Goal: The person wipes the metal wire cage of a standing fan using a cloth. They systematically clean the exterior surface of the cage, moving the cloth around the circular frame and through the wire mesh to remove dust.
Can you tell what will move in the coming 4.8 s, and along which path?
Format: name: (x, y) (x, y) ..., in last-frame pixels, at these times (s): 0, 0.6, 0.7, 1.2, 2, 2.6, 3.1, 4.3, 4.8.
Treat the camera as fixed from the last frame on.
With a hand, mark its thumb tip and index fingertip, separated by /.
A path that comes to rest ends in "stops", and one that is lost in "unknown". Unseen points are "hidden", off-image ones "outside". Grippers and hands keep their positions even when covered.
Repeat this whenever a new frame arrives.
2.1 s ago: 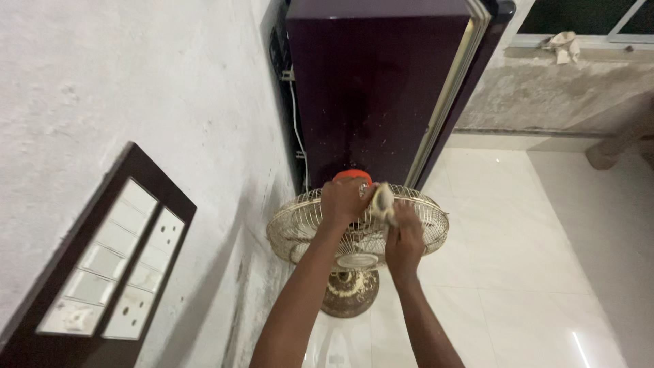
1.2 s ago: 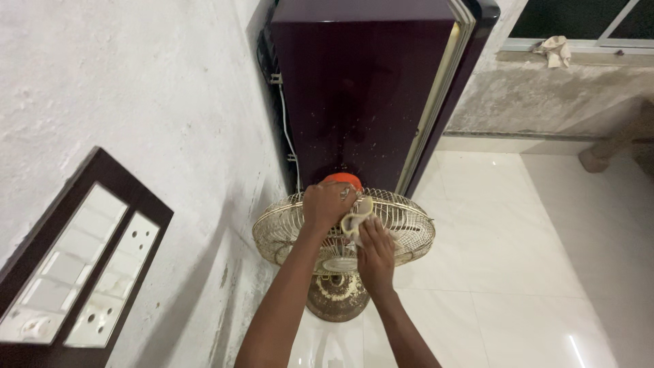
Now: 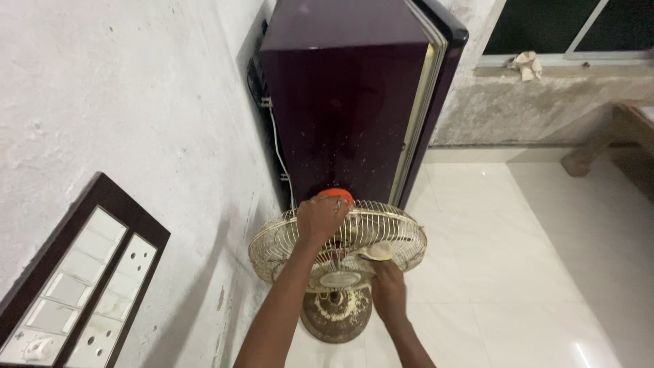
beige cloth with yellow trim: (376, 254) (384, 244) (385, 255) (385, 263) (370, 272) (384, 266) (372, 260) (381, 266) (398, 253)
left hand: (345, 201)/(339, 202) (345, 202)/(340, 202) (343, 203)/(339, 203) (392, 258)/(374, 234) (394, 225)/(382, 226) (344, 272)/(352, 275) (322, 250)/(310, 236) (358, 300)/(363, 268) (350, 267)/(352, 262)
right hand: (369, 269)/(366, 257) (374, 262)/(380, 248) (390, 260)/(393, 251) (401, 252)/(394, 253) (405, 269)/(386, 256) (415, 250)/(408, 234) (430, 241)/(436, 246) (400, 225)/(396, 222) (421, 214)/(417, 205)

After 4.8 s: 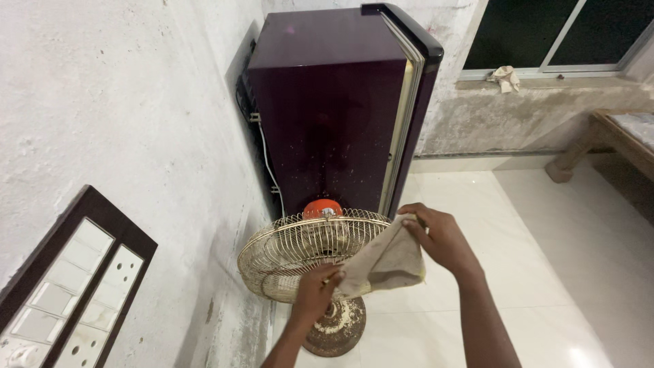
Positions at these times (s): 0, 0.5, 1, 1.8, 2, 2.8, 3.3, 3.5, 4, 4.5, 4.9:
beige cloth with yellow trim: (386, 260) (360, 252) (359, 222) (356, 252) (357, 251) (365, 258) (369, 241) (373, 222) (372, 245) (365, 250) (344, 236)
left hand: (341, 276)/(343, 271) (357, 262)/(365, 251) (339, 204)/(327, 188) (333, 215)/(320, 213) stops
right hand: (405, 220)/(401, 212) (360, 260)/(362, 237) (356, 244)/(341, 224) (350, 269)/(346, 251) (348, 267)/(347, 248) (364, 268)/(366, 254) (360, 258)/(359, 236) (364, 237)/(364, 216) (368, 261)/(364, 239) (366, 265)/(364, 246) (339, 248)/(333, 231)

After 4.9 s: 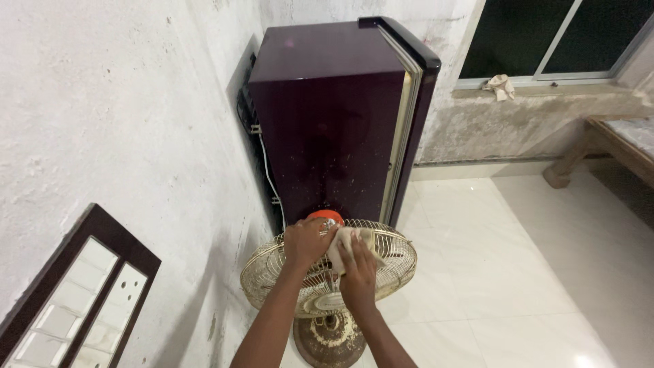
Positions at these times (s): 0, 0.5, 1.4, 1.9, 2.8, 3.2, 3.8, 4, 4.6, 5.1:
beige cloth with yellow trim: (352, 246) (342, 241) (336, 273) (327, 259) (324, 254) (320, 274) (316, 268) (313, 263) (314, 252) (310, 257)
left hand: (338, 227)/(323, 225) (323, 230)/(318, 221) (322, 223)/(317, 225) (320, 226)/(315, 218) (305, 217)/(306, 232) (303, 218)/(300, 238) (302, 217)/(299, 234) (302, 217)/(301, 232) (301, 218)/(298, 238) (304, 220)/(304, 231)
right hand: (346, 259)/(340, 242) (329, 265)/(329, 242) (338, 283)/(330, 268) (325, 270)/(323, 258) (322, 267)/(316, 251) (316, 288)/(315, 273) (315, 288)/(308, 272) (319, 277)/(308, 263) (316, 265)/(309, 248) (318, 275)/(307, 256)

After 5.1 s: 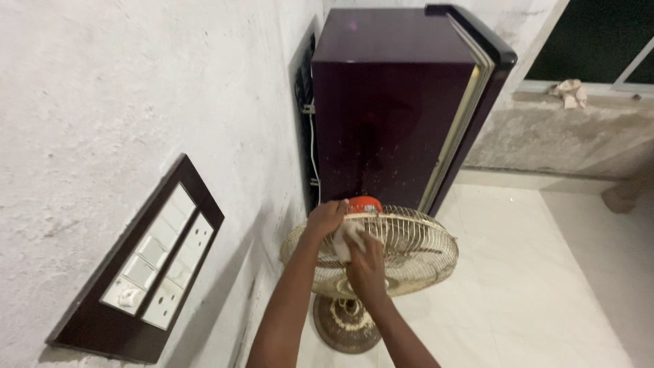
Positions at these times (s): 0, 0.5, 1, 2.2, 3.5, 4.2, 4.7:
beige cloth with yellow trim: (349, 237) (353, 238) (365, 257) (409, 270) (428, 273) (434, 267) (426, 286)
left hand: (346, 200)/(344, 212) (351, 204)/(347, 210) (348, 202)/(345, 214) (363, 233)/(357, 220) (385, 215)/(378, 202) (388, 221)/(379, 207) (380, 226)/(374, 211)
right hand: (354, 255)/(347, 235) (354, 254)/(349, 235) (362, 271)/(361, 251) (401, 282)/(403, 260) (408, 273)/(419, 271) (417, 270)/(426, 267) (412, 279)/(421, 282)

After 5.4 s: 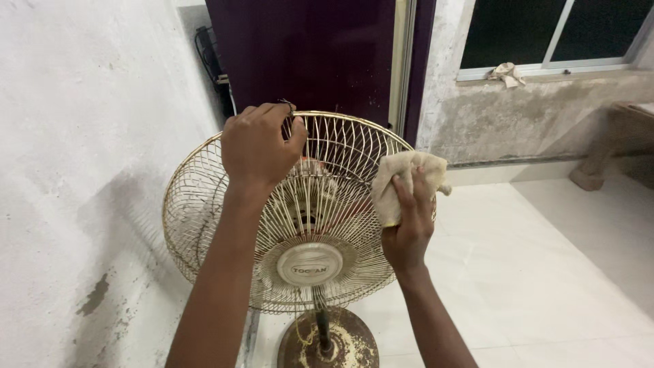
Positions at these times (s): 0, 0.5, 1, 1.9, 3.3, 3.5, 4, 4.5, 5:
beige cloth with yellow trim: (409, 182) (405, 167) (406, 160) (421, 210) (425, 243) (417, 226) (394, 219) (338, 132) (309, 159)
left hand: (297, 121)/(286, 110) (296, 122)/(285, 115) (295, 122)/(283, 113) (291, 123)/(280, 115) (421, 163)/(391, 142) (423, 160)/(391, 142) (338, 127)/(331, 97) (257, 118)/(247, 116) (233, 122)/(242, 117)
right hand: (389, 195)/(398, 176) (394, 178)/(400, 155) (394, 173)/(402, 145) (408, 219)/(420, 199) (415, 253)/(425, 231) (408, 241)/(416, 215) (381, 230)/(392, 211) (324, 147)/(321, 121) (273, 182)/(265, 156)

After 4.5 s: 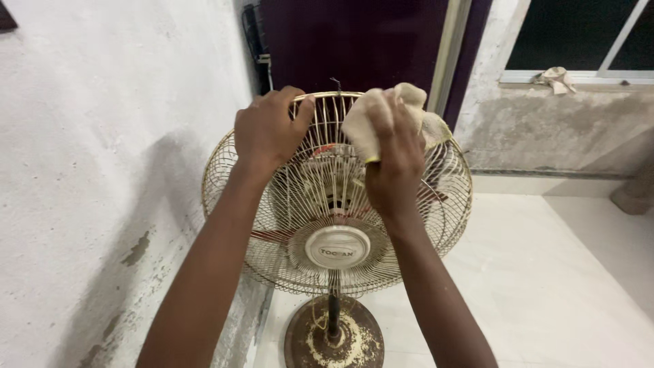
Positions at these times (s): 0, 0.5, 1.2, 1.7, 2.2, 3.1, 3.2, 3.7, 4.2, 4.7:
beige cloth with yellow trim: (390, 120) (358, 144) (326, 165) (312, 141) (290, 119) (263, 167) (279, 187) (265, 179) (256, 142) (295, 114)
left hand: (310, 100)/(297, 98) (287, 102)/(293, 99) (282, 107)/(287, 105) (268, 107)/(272, 117) (260, 108)/(268, 125) (245, 112)/(247, 140) (245, 116)/(256, 138) (242, 111)/(255, 133) (240, 114)/(248, 142) (237, 114)/(250, 133)
right hand: (373, 134)/(375, 107) (319, 164)/(318, 137) (297, 185)/(281, 163) (281, 176)/(265, 146) (263, 161)/(243, 126) (254, 202)/(224, 180) (273, 215)/(237, 197) (257, 218)/(226, 193) (246, 165)/(222, 136) (278, 147)/(263, 108)

